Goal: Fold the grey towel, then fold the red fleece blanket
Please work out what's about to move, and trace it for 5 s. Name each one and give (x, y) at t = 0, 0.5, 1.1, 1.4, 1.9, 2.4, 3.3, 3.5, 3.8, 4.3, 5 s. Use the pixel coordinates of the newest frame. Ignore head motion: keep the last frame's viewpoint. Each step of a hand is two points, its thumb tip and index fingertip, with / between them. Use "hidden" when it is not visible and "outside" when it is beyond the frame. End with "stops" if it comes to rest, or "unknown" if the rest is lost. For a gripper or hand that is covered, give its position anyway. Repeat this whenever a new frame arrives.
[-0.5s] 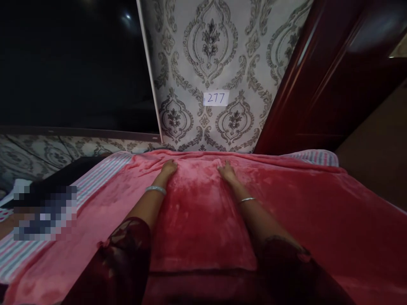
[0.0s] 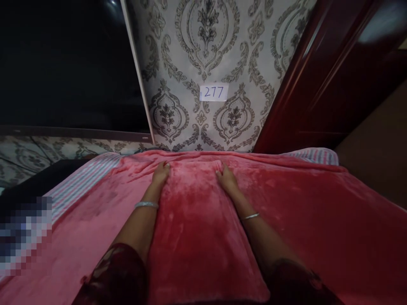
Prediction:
small red fleece cloth: (197, 222) (199, 225) (197, 224) (198, 220) (196, 216) (196, 214) (198, 224) stops
left hand: (168, 163)/(167, 162) (172, 165)/(168, 164) (171, 164)/(169, 164) (170, 164)/(169, 164) (170, 181)/(163, 173) (162, 194)/(154, 185) (191, 248)/(185, 218) (193, 254)/(189, 223) (192, 254)/(188, 223) (192, 253)/(187, 224) (189, 207)/(181, 190)
right hand: (218, 170)/(224, 161) (221, 172)/(225, 161) (201, 172)/(209, 166) (203, 171)/(208, 165) (199, 196)/(205, 182) (227, 211)/(229, 194) (209, 242)/(212, 213) (209, 246)/(212, 217) (209, 246)/(211, 219) (206, 193)/(210, 181) (207, 192)/(211, 182)

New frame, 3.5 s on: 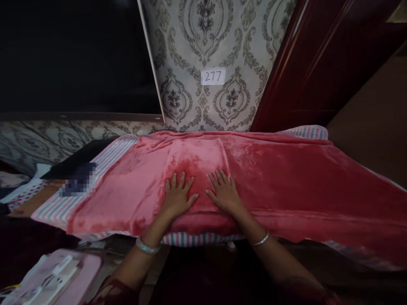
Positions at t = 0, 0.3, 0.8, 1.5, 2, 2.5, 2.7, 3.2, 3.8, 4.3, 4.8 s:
left hand: (196, 195)/(192, 178) (195, 195)/(192, 178) (195, 194)/(191, 179) (192, 169)/(186, 159) (191, 148)/(188, 143) stops
right hand: (206, 191)/(209, 175) (207, 190)/(208, 176) (205, 160)/(209, 152) (207, 159)/(210, 153) (202, 146)/(206, 142) (204, 147)/(208, 143) (205, 146)/(208, 143) (205, 146)/(208, 143) (210, 146)/(209, 143) stops

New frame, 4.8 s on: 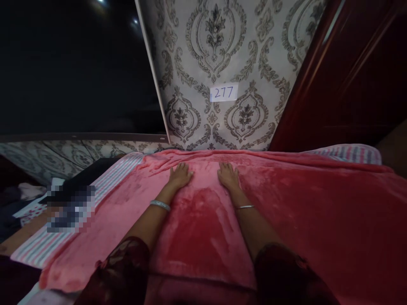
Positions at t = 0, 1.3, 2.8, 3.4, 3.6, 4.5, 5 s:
small red fleece cloth: (202, 215) (202, 215) (202, 215) (202, 215) (201, 222) (198, 220) (119, 235)
left hand: (190, 172)/(186, 166) (190, 177)/(190, 168) (192, 233)/(193, 212) (156, 239)/(160, 219) (158, 247)/(158, 222) (159, 269)/(171, 258) (54, 275)/(68, 253)
right hand: (220, 170)/(220, 163) (216, 179)/(218, 169) (238, 244)/(242, 219) (217, 202)/(209, 191) (193, 185)/(181, 178) (189, 168)/(184, 164) (135, 170)/(127, 160)

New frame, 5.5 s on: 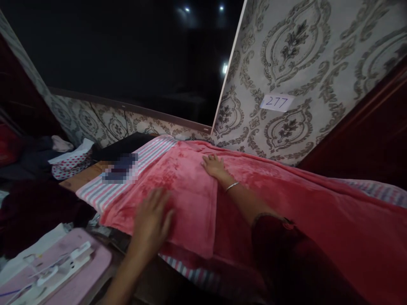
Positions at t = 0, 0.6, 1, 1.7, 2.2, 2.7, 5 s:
left hand: (169, 212)/(171, 196) (209, 243)/(216, 219) (198, 194)/(205, 183) (194, 177)/(193, 166) (195, 173)/(192, 165) (233, 174)/(230, 167) (263, 175)/(256, 168)
right hand: (201, 163)/(202, 157) (218, 164)/(214, 158) (206, 166)/(208, 157) (207, 177)/(211, 168) (278, 198)/(276, 189) (395, 231)/(390, 225) (406, 247)/outside

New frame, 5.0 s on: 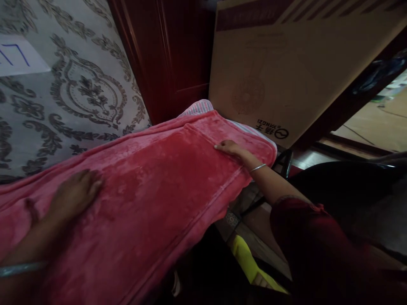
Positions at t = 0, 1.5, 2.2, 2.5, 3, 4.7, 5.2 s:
small red fleece cloth: (143, 191) (143, 191) (143, 191) (143, 191) (143, 191) (143, 191) (142, 209)
left hand: (105, 183)/(103, 175) (149, 229)/(149, 204) (155, 264)/(155, 235) (156, 256)/(161, 253) (138, 241)/(141, 226) (153, 200)/(152, 183) (126, 183)/(135, 183)
right hand: (213, 147)/(218, 149) (233, 158)/(239, 162) (233, 159)/(240, 163) (233, 159)/(239, 163) (232, 159)/(238, 164) (231, 158)/(234, 158) (171, 148)/(172, 147)

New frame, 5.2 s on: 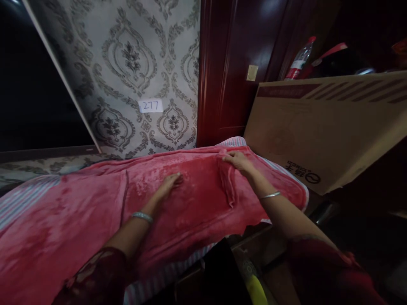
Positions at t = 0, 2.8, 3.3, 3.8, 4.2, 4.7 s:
small red fleece cloth: (184, 195) (174, 199) (173, 196) (173, 194) (174, 200) (175, 203)
left hand: (182, 174)/(184, 177) (154, 186)/(148, 170) (151, 188)/(147, 174) (149, 195)/(146, 176) (147, 210)/(142, 190) (149, 175)/(137, 169)
right hand: (216, 159)/(215, 159) (210, 224)/(205, 218) (212, 217)/(209, 209) (214, 212)/(215, 197) (215, 217)/(213, 199) (216, 222)/(212, 200)

